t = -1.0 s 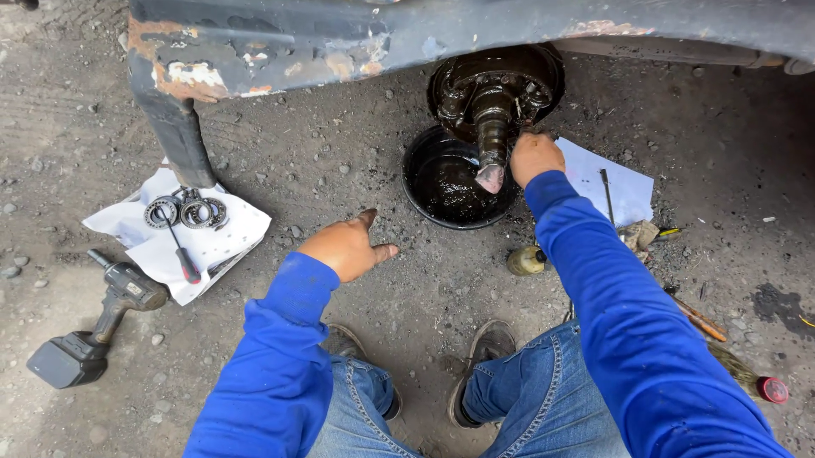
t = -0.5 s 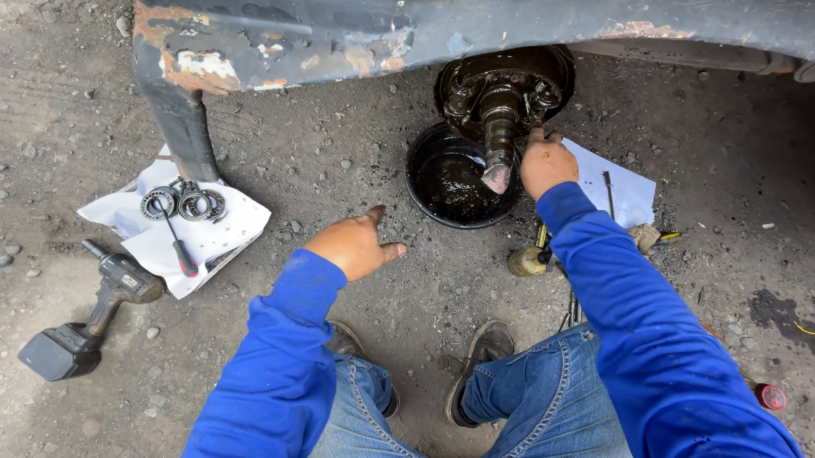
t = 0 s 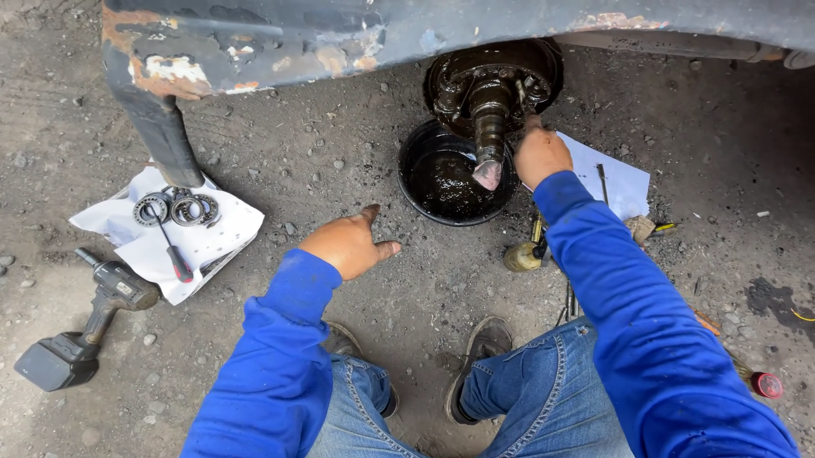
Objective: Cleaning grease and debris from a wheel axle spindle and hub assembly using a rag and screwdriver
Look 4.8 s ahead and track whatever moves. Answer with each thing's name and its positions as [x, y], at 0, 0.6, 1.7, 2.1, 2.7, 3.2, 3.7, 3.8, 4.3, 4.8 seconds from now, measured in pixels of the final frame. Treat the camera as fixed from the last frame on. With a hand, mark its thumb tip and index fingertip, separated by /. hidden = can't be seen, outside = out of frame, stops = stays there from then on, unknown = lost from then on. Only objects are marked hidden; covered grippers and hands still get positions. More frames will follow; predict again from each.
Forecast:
small greasy cleaning brush: [523, 104] [537, 131] [528, 136] [521, 137] [514, 159] [511, 158] [558, 134] [547, 127] [522, 117] [507, 116]
left hand: [399, 241]/[372, 213] [407, 240]/[379, 212] [402, 240]/[374, 212] [386, 240]/[359, 214] [392, 243]/[364, 215] [393, 240]/[365, 214] [395, 232]/[367, 205] [386, 220]/[357, 201] [336, 231]/[311, 227] [332, 219]/[306, 215]
right hand: [529, 149]/[534, 131] [544, 158]/[546, 145] [530, 175]/[537, 160] [520, 177]/[526, 164] [510, 182]/[521, 181] [507, 183]/[510, 172] [560, 160]/[566, 153] [556, 156]/[560, 144] [525, 151]/[530, 135] [510, 148]/[509, 140]

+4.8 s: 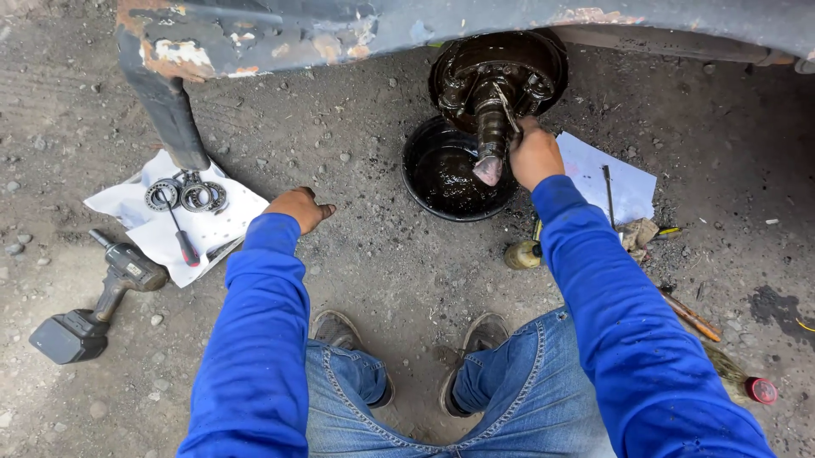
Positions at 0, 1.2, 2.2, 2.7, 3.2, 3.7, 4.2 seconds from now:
small greasy cleaning brush: [508, 111] [517, 115] [488, 118] [508, 109] [506, 103] [526, 113] [524, 113]
right hand: [511, 142]/[510, 134] [510, 146]/[520, 138] [494, 153]/[498, 145] [511, 139]/[512, 135] [513, 134]/[514, 120] [527, 136]/[526, 133] [520, 137]/[522, 138]

